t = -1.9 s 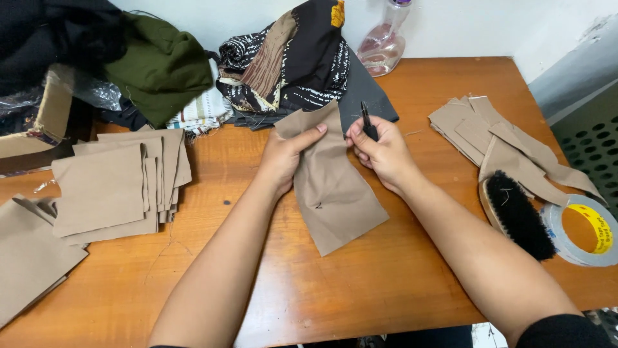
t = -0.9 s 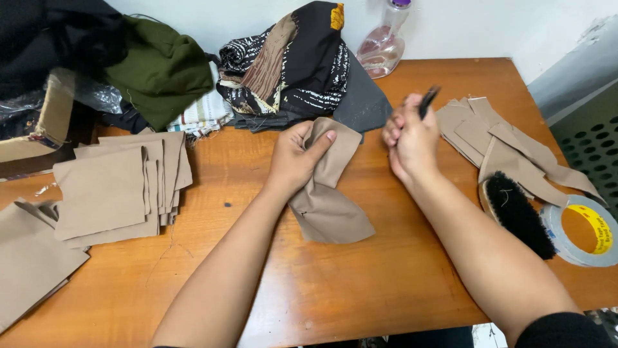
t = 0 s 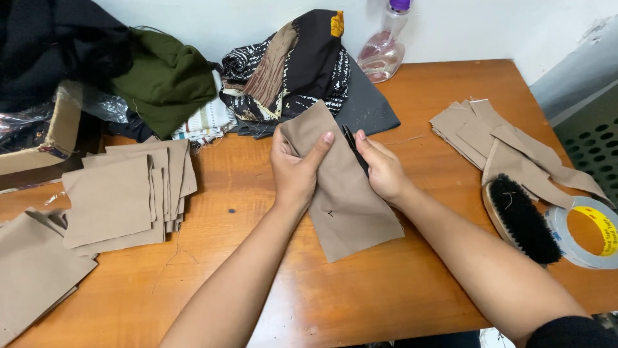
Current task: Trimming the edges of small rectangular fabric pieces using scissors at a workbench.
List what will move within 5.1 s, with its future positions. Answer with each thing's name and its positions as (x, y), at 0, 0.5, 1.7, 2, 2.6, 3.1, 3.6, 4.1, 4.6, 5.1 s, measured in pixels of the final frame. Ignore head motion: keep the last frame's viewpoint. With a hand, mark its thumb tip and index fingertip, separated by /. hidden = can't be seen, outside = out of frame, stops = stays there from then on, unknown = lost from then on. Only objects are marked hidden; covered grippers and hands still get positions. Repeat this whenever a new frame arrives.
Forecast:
left hand: (335, 128)/(308, 129) (343, 136)/(312, 129) (339, 141)/(303, 134) (341, 139)/(303, 131) (341, 139)/(304, 130) (342, 140)/(305, 130) (344, 147)/(309, 136) (345, 147)/(309, 137) (349, 140)/(313, 130) (349, 138)/(317, 132)
right hand: (362, 132)/(340, 146) (359, 137)/(338, 150) (361, 139)/(341, 159) (360, 139)/(340, 161) (361, 140)/(344, 161) (356, 135)/(337, 159) (362, 137)/(353, 162) (365, 138)/(354, 161) (365, 140)/(348, 157) (365, 137)/(352, 155)

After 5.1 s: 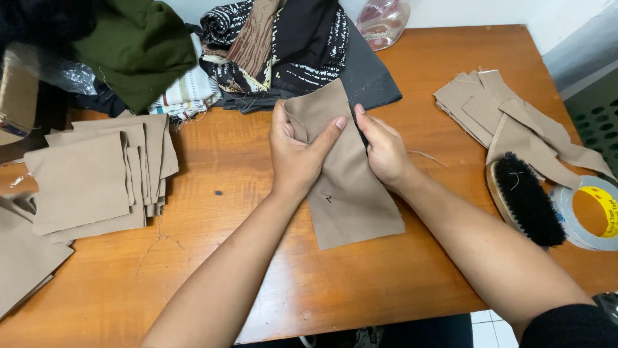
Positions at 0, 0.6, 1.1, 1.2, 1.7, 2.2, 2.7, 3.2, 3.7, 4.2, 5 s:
black thread snips: (360, 130) (358, 127) (355, 125) (355, 125) (364, 126) (365, 125) (363, 123) (368, 123) (367, 121) (370, 117) (381, 112)
left hand: (347, 112)/(311, 105) (349, 114)/(312, 105) (347, 114)/(310, 105) (349, 113)/(312, 104) (356, 120)/(319, 106) (360, 126)/(322, 109) (362, 126)/(324, 108) (363, 132)/(329, 111) (363, 133)/(330, 111) (355, 123)/(318, 103) (330, 108)/(312, 109)
right hand: (364, 111)/(349, 131) (373, 113)/(358, 137) (373, 113)/(354, 132) (371, 113)/(352, 133) (369, 103)/(354, 133) (373, 99)/(353, 131) (376, 106)/(355, 126) (377, 103)/(361, 125) (381, 97)/(352, 120) (379, 87)/(359, 122) (378, 85)/(352, 102)

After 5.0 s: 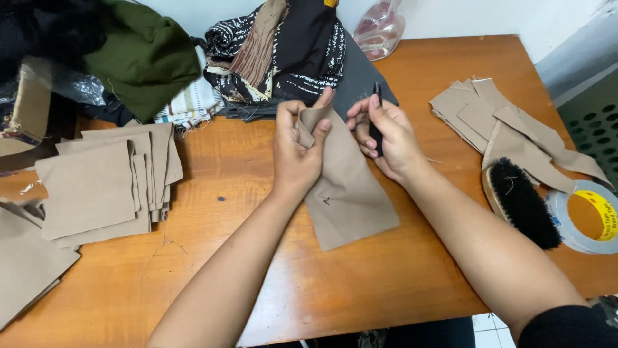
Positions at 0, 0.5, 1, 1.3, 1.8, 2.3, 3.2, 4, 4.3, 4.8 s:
tan rectangular fabric piece: (342, 176) (314, 149) (318, 151) (318, 155) (321, 153) (306, 130) (307, 127) (310, 131) (308, 122) (299, 117)
black thread snips: (377, 120) (360, 124) (363, 120) (373, 117) (376, 112) (358, 124) (360, 122) (372, 115) (377, 112) (367, 126)
left hand: (328, 117)/(310, 117) (259, 93)/(281, 107) (334, 130)/(278, 82) (340, 138)/(275, 81) (340, 142)/(275, 89) (300, 107)/(273, 87) (345, 141)/(317, 114) (342, 145)/(314, 122) (328, 129)/(305, 115) (328, 112)/(293, 96)
right hand: (374, 95)/(349, 111) (336, 141)/(339, 130) (337, 135)/(342, 126) (363, 98)/(348, 112) (361, 102)/(353, 112) (332, 140)/(339, 127) (335, 140)/(340, 126) (351, 113)/(351, 115) (361, 105)/(360, 106) (369, 101)/(347, 121)

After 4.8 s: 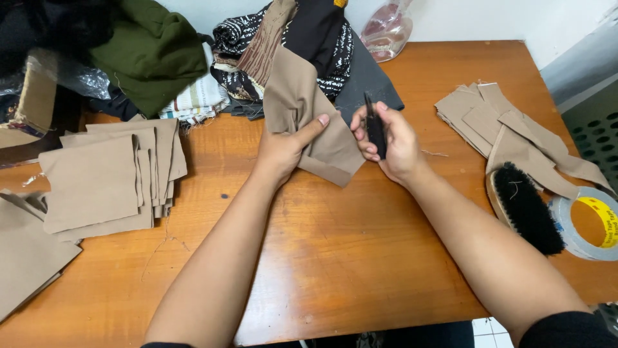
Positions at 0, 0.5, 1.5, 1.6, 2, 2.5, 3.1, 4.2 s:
tan rectangular fabric piece: (307, 116) (312, 117) (314, 118) (315, 119) (314, 118) (314, 118) (319, 119) (324, 122)
black thread snips: (375, 127) (355, 131) stops
left hand: (337, 112)/(301, 95) (344, 112)/(315, 96) (351, 116)/(316, 97) (351, 115)/(317, 98) (349, 117)/(317, 99) (345, 112)/(315, 96) (354, 120)/(320, 99) (357, 125)/(325, 102)
right hand: (377, 102)/(355, 121) (354, 117)/(344, 138) (360, 122)/(345, 138) (361, 120)/(342, 136) (364, 126)/(345, 135) (365, 124)/(345, 135) (351, 111)/(336, 130) (355, 111)/(338, 131)

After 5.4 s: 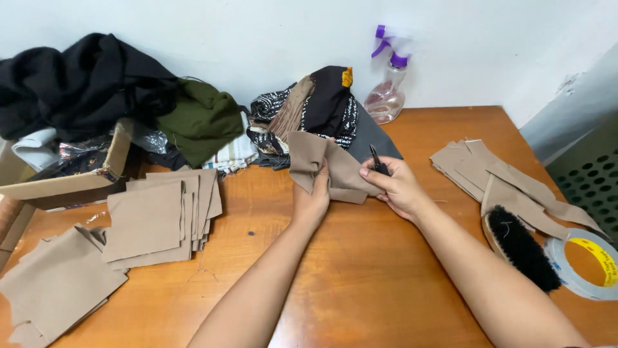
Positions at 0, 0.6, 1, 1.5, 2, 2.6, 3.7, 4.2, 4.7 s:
tan rectangular fabric piece: (328, 166) (318, 165) (320, 162) (319, 155) (318, 159) (322, 160) (326, 161) (321, 156) (324, 156)
left hand: (329, 155)/(312, 148) (318, 155)/(307, 156) (350, 172)/(323, 155) (346, 153)/(324, 158) (338, 156)/(329, 160) (352, 161)/(340, 171) (344, 169)/(337, 162) (348, 158)/(335, 158) (356, 160)/(336, 159)
right hand: (361, 171)/(362, 170) (355, 180)/(356, 176) (357, 172)/(358, 169) (360, 168)/(361, 166) (361, 171)/(361, 170) (361, 170)/(361, 170) (369, 155)/(361, 166) (374, 151)/(361, 161) (367, 163)/(360, 166)

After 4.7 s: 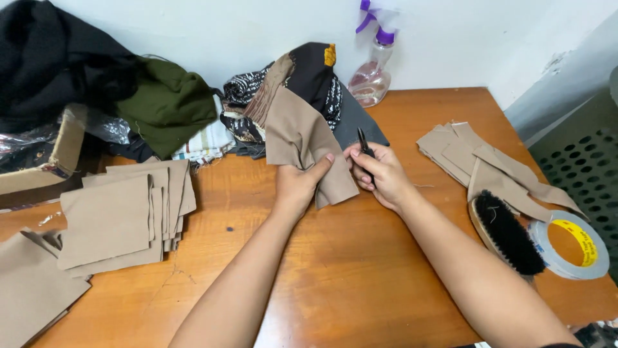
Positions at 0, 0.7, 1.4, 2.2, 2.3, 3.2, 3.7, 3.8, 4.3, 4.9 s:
tan rectangular fabric piece: (307, 143) (306, 147) (306, 146) (285, 149) (286, 150) (289, 148) stops
black thread snips: (366, 152) (365, 153) (362, 156) (365, 171) (363, 173) (353, 180) stops
left hand: (341, 148)/(320, 146) (337, 151)/(320, 143) (333, 147)/(323, 144) (333, 175)/(321, 168) (333, 175)/(322, 171) (338, 174)/(327, 179) (339, 173)/(328, 176) (338, 174)/(327, 176) (337, 175)/(328, 177) (336, 181)/(327, 175)
right hand: (353, 150)/(346, 154) (350, 153)/(344, 157) (345, 165)/(344, 163) (364, 145)/(344, 175) (359, 152)/(347, 178) (347, 161)/(348, 189) stops

